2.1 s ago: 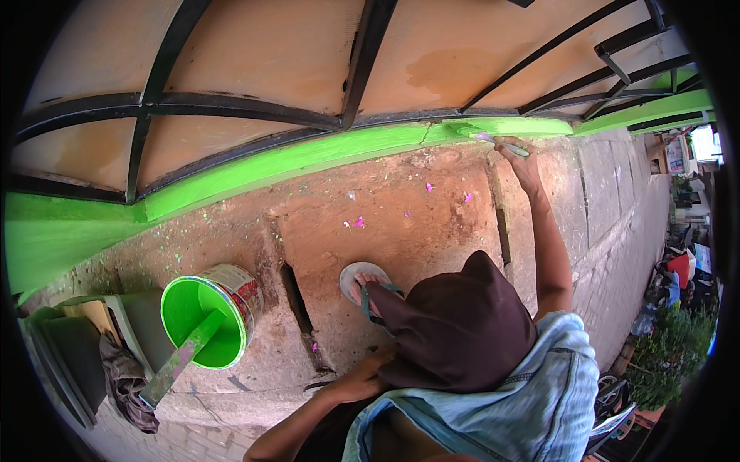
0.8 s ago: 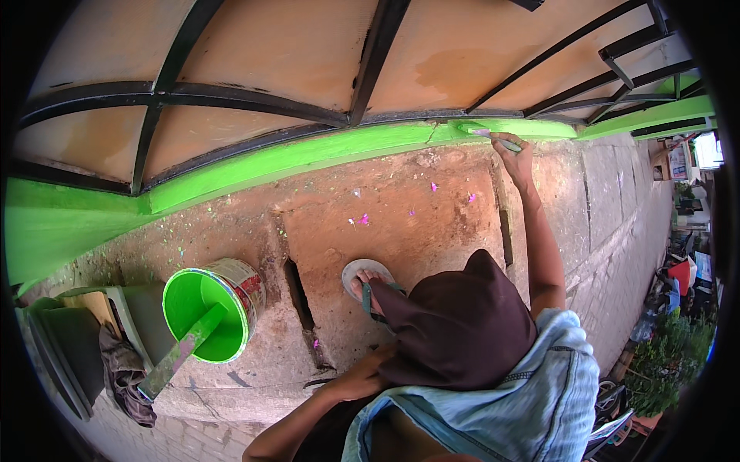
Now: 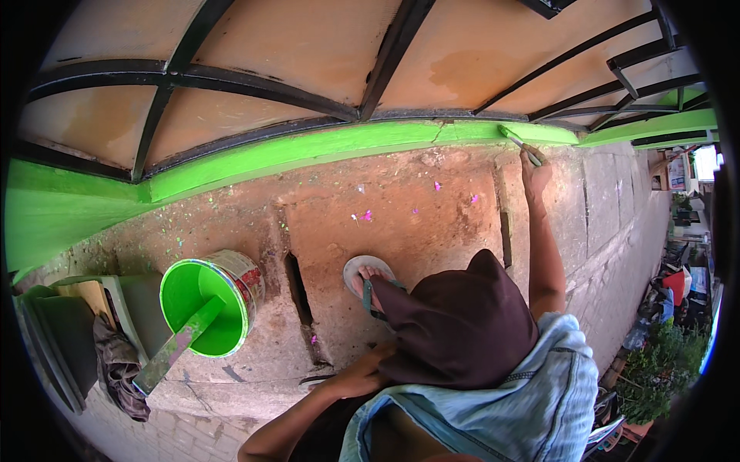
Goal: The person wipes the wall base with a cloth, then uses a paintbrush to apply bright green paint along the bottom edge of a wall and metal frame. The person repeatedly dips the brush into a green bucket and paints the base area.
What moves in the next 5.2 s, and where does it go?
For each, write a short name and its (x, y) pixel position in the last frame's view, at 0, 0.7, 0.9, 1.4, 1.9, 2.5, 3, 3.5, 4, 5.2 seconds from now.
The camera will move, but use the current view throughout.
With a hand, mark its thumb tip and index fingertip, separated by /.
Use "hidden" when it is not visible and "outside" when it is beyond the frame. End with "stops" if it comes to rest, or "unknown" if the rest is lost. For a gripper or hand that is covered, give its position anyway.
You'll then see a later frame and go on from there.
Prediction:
paintbrush with green paint: (519, 144) (473, 175) (377, 203) (206, 289) (236, 289) (225, 284) (197, 303) (208, 280) (209, 278) (209, 289)
left hand: (394, 375)/(409, 349) (385, 373)/(389, 344) (371, 412)/(360, 398) (338, 417)/(319, 412) (348, 434)/(322, 421) (353, 441)/(326, 427) (341, 435)/(313, 421) (338, 425)/(310, 411) (339, 422)/(311, 409) (351, 409)/(322, 393)
right hand: (521, 151)/(522, 146) (473, 165)/(475, 168) (375, 191)/(383, 194) (200, 288)/(200, 281) (233, 291)/(229, 286) (230, 288)/(229, 278) (198, 304)/(195, 294) (204, 274)/(209, 268) (204, 274)/(210, 267) (196, 290)/(201, 271)

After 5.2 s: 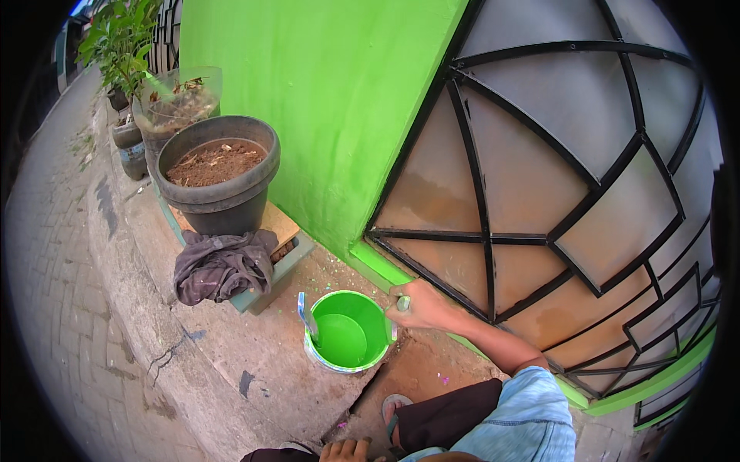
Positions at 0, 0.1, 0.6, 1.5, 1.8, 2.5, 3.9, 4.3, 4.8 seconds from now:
paintbrush with green paint: (395, 318) (400, 304) (397, 324) (407, 320) (414, 308) (433, 310) (362, 276) (348, 272) (350, 272)
left hand: (382, 461)/(364, 438) outside/(366, 446) (387, 459)/(369, 438) (387, 458)/(371, 437) (385, 460)/(369, 438) (376, 459)/(370, 438) outside/(355, 446) outside/(370, 457) outside/(370, 458)
right hand: (392, 310)/(399, 307) (404, 300)/(403, 298) (414, 330)/(405, 322) (425, 325)/(411, 316) (426, 311)/(420, 305) (438, 297)/(428, 306) (362, 293)/(361, 283) (350, 290)/(349, 279) (350, 288)/(349, 280)

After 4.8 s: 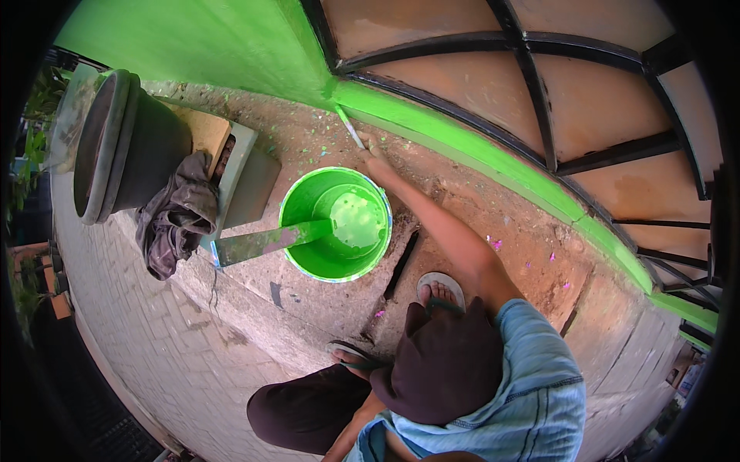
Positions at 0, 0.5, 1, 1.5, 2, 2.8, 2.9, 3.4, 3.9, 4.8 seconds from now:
paintbrush with green paint: (351, 129) (356, 129) (360, 131) (417, 156) (355, 113) (351, 109) (353, 113) (406, 124) (381, 112) (367, 129)
left hand: (404, 385)/(404, 365) (406, 386)/(408, 366) (409, 387)/(409, 367) (408, 375)/(404, 359) (422, 378)/(406, 361) (420, 384)/(401, 365) stops
right hand: (357, 150)/(355, 138) (364, 148)/(362, 137) (369, 154)/(367, 143) (432, 170)/(426, 159) (379, 117)/(367, 108) (354, 108)/(354, 94) (358, 114)/(360, 99) (425, 130)/(424, 118) (380, 106)/(381, 102) (395, 153)/(387, 147)

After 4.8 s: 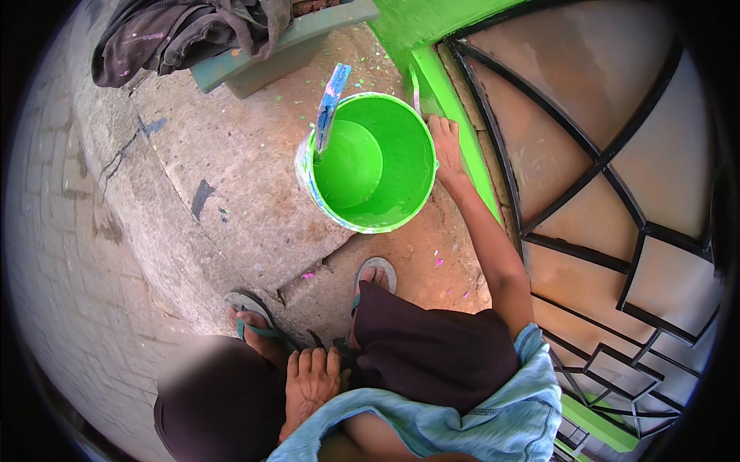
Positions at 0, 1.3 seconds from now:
paintbrush with green paint: (416, 98) (437, 138)
right hand: (421, 135)/(419, 126) (434, 173)/(433, 162)

